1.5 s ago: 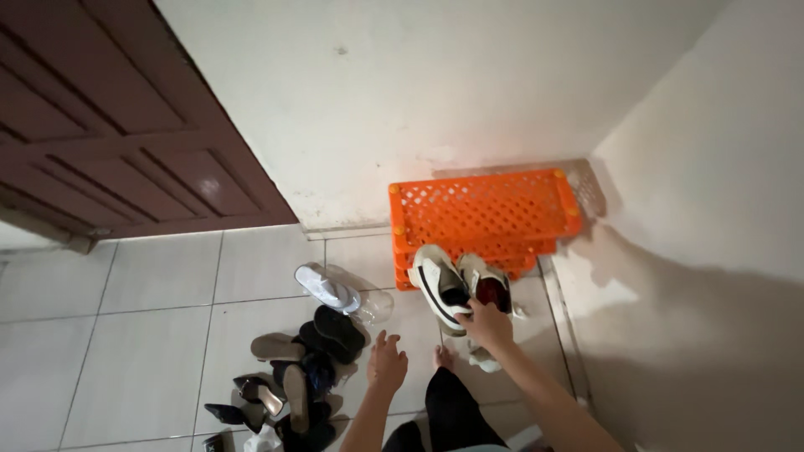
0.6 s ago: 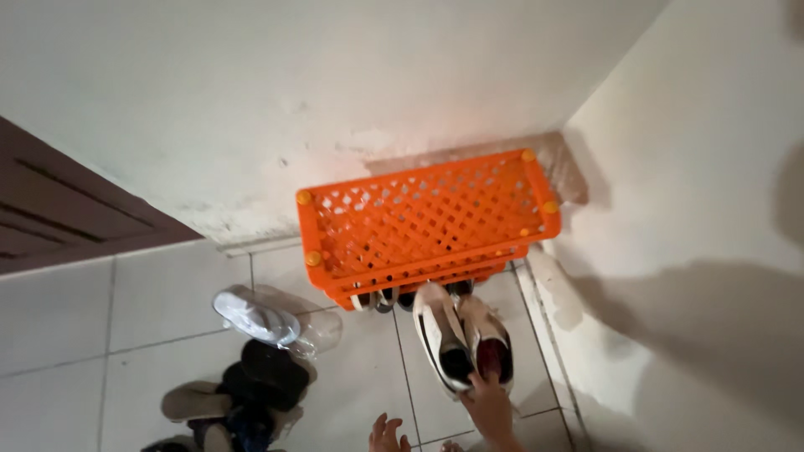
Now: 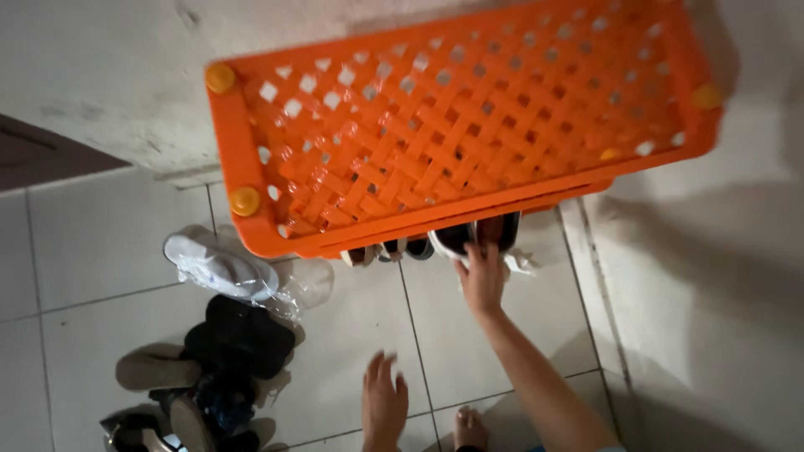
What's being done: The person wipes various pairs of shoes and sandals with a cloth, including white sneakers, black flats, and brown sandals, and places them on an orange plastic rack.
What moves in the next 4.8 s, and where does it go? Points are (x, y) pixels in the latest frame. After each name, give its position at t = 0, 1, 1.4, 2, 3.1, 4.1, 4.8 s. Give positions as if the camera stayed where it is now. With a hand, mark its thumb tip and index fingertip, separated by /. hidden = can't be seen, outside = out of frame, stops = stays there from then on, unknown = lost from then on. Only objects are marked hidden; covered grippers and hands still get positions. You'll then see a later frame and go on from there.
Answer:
pair of white sneakers: (475, 234) (451, 218) (446, 218) (443, 219) (443, 219) hidden hidden
off-white wiping cloth: hidden hidden hidden outside outside (232, 426) outside
black flat with gold buckle: (240, 440) (240, 440) (240, 440) (240, 440) (240, 440) (240, 440) outside
left hand: (398, 376)/(391, 358) (367, 245)/(341, 263) (365, 262)/(335, 256) outside outside outside outside
right hand: (456, 261)/(467, 247) (419, 232)/(411, 210) (424, 243)/(421, 215) (412, 428)/(417, 414) outside (235, 438)/(218, 437) outside

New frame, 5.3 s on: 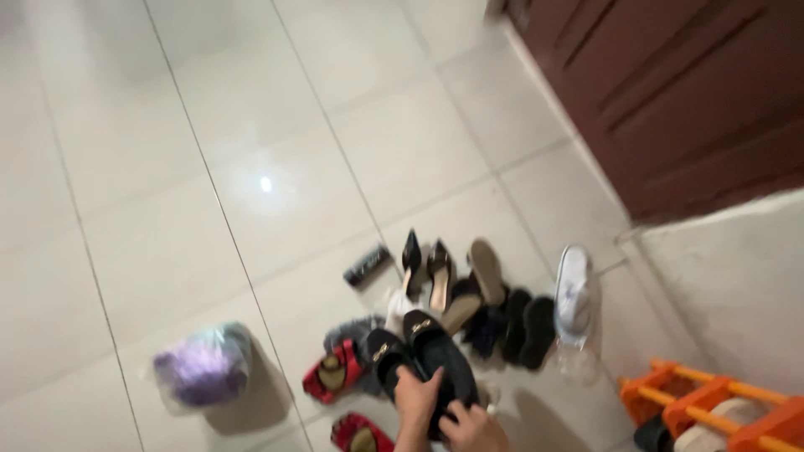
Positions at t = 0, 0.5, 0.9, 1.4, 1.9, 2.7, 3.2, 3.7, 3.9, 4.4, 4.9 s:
off-white wiping cloth: (480, 381) (533, 384) (757, 440) outside outside outside outside hidden hidden outside outside
black flat with gold buckle: (393, 365) (401, 288) (480, 328) hidden hidden outside hidden hidden hidden outside outside
black flat with gold buckle: (440, 360) (440, 302) (570, 409) hidden hidden outside hidden hidden hidden outside outside
left hand: (439, 371)/(410, 368) (410, 322)/(398, 304) (507, 396)/(480, 346) unknown
right hand: (449, 433)/(445, 423) (567, 354)/(549, 350) outside/(801, 391) outside outside outside outside unknown

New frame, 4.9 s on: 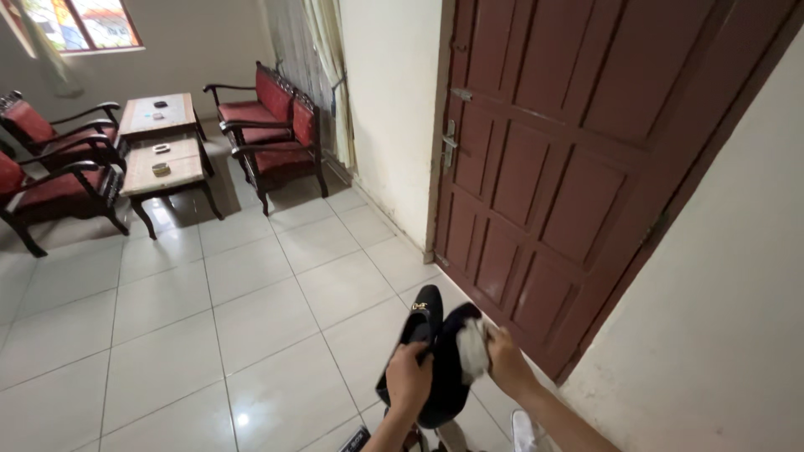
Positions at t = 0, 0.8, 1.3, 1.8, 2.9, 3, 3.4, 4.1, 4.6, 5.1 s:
off-white wiping cloth: (472, 349) (559, 341) (560, 331) (665, 340) outside outside outside outside outside outside
black flat with gold buckle: (415, 333) (435, 334) (469, 371) (535, 352) (549, 404) (537, 404) (549, 442) outside outside outside
black flat with gold buckle: (451, 364) (471, 373) (489, 416) (555, 395) outside outside outside outside outside outside
left hand: (431, 356)/(427, 346) (444, 364)/(440, 352) (468, 402)/(480, 389) (535, 374)/(530, 364) (550, 386)/(567, 380) (537, 370)/(554, 370) (566, 402)/(573, 418) outside outside outside
right hand: (484, 352)/(477, 338) (541, 316)/(531, 307) (559, 322)/(550, 309) (685, 343)/(689, 336) (657, 438)/(653, 450) outside outside outside outside outside

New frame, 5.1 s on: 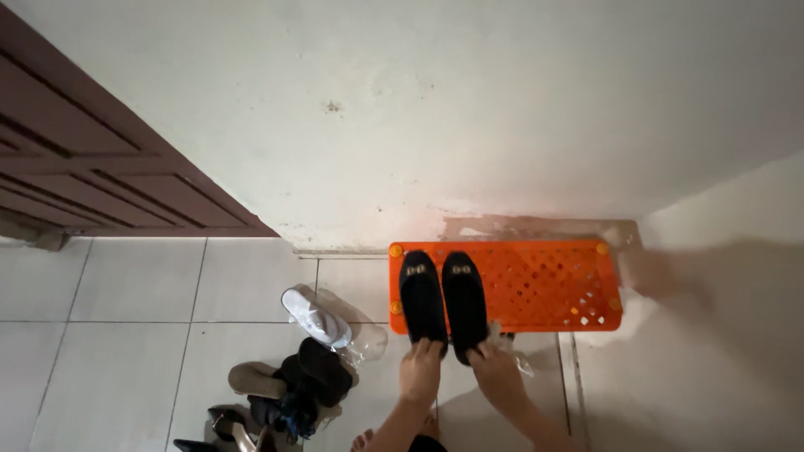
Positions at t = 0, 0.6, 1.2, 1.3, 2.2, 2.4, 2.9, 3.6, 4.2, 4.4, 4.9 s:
off-white wiping cloth: (500, 344) (491, 331) (386, 410) (358, 430) outside outside (320, 405) (324, 389) (314, 451) (311, 438) (281, 405)
black flat with gold buckle: (422, 301) (425, 285) (440, 299) stops
black flat with gold buckle: (465, 304) (463, 283) (479, 293) stops
black flip-flop: (324, 365) (324, 365) (324, 365) (324, 365) (324, 365) (324, 365) (324, 365) (307, 354) (280, 422) (278, 427) (286, 437)
left hand: (435, 354)/(439, 347) (439, 335)/(439, 327) outside/(343, 431) outside outside outside (281, 448)/(270, 439) (296, 423)/(287, 421) (295, 432)/(287, 436) (296, 441)/(294, 438) outside/(290, 447)
right hand: (479, 366)/(472, 354) (462, 337)/(459, 328) (392, 410)/(391, 402) (362, 423)/(363, 416) outside outside (310, 398)/(320, 378) (315, 382)/(326, 374) (301, 446)/(308, 421) (301, 429)/(305, 416) (284, 414)/(288, 407)

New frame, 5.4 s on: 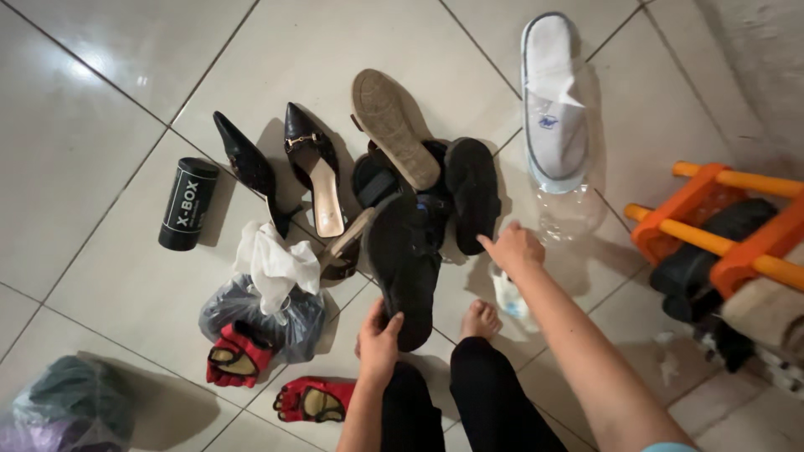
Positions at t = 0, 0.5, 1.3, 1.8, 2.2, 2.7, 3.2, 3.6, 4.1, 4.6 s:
off-white wiping cloth: (513, 291) (464, 273) outside hidden hidden hidden hidden outside outside outside
black flip-flop: (402, 267) (391, 262) outside hidden hidden hidden hidden outside outside outside
black flip-flop: (471, 195) (473, 203) hidden hidden hidden hidden hidden outside outside outside
left hand: (401, 315)/(394, 295) (392, 305)/(386, 286) outside/(373, 433) unknown
right hand: (480, 243)/(504, 253) (467, 250)/(491, 249) outside unknown

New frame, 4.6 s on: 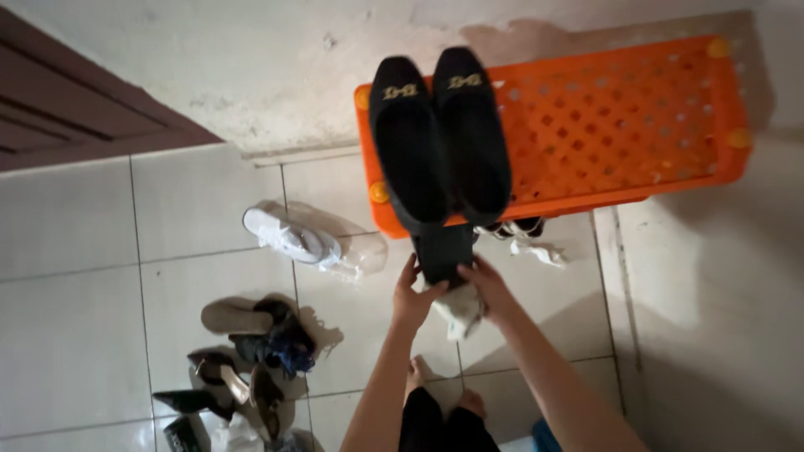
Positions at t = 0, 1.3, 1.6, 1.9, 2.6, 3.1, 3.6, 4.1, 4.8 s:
off-white wiping cloth: (460, 309) (447, 273) (447, 296) (450, 352) (322, 418) (237, 408) (243, 389) (270, 345) (277, 334)
black flip-flop: (437, 255) (419, 250) (410, 222) stops
black flip-flop: (445, 255) (422, 249) (410, 218) stops
brown sandal with tan sole: (265, 402) (265, 402) (265, 402) (265, 402) (265, 402) (265, 402) (265, 402) (265, 402) (275, 378)
left hand: (443, 287)/(411, 255) (423, 262)/(398, 237) (417, 312)/(389, 294) (419, 376)/(397, 358) outside outside (225, 444)/(212, 442) (278, 401)/(274, 400) (277, 384)/(290, 387)
right hand: (460, 266)/(459, 254) (440, 232)/(446, 232) (467, 279)/(462, 286) (440, 340)/(443, 337) (316, 398)/(320, 391) (237, 399)/(243, 398) (234, 377)/(237, 369) (250, 327)/(253, 309) (253, 321)/(258, 308)

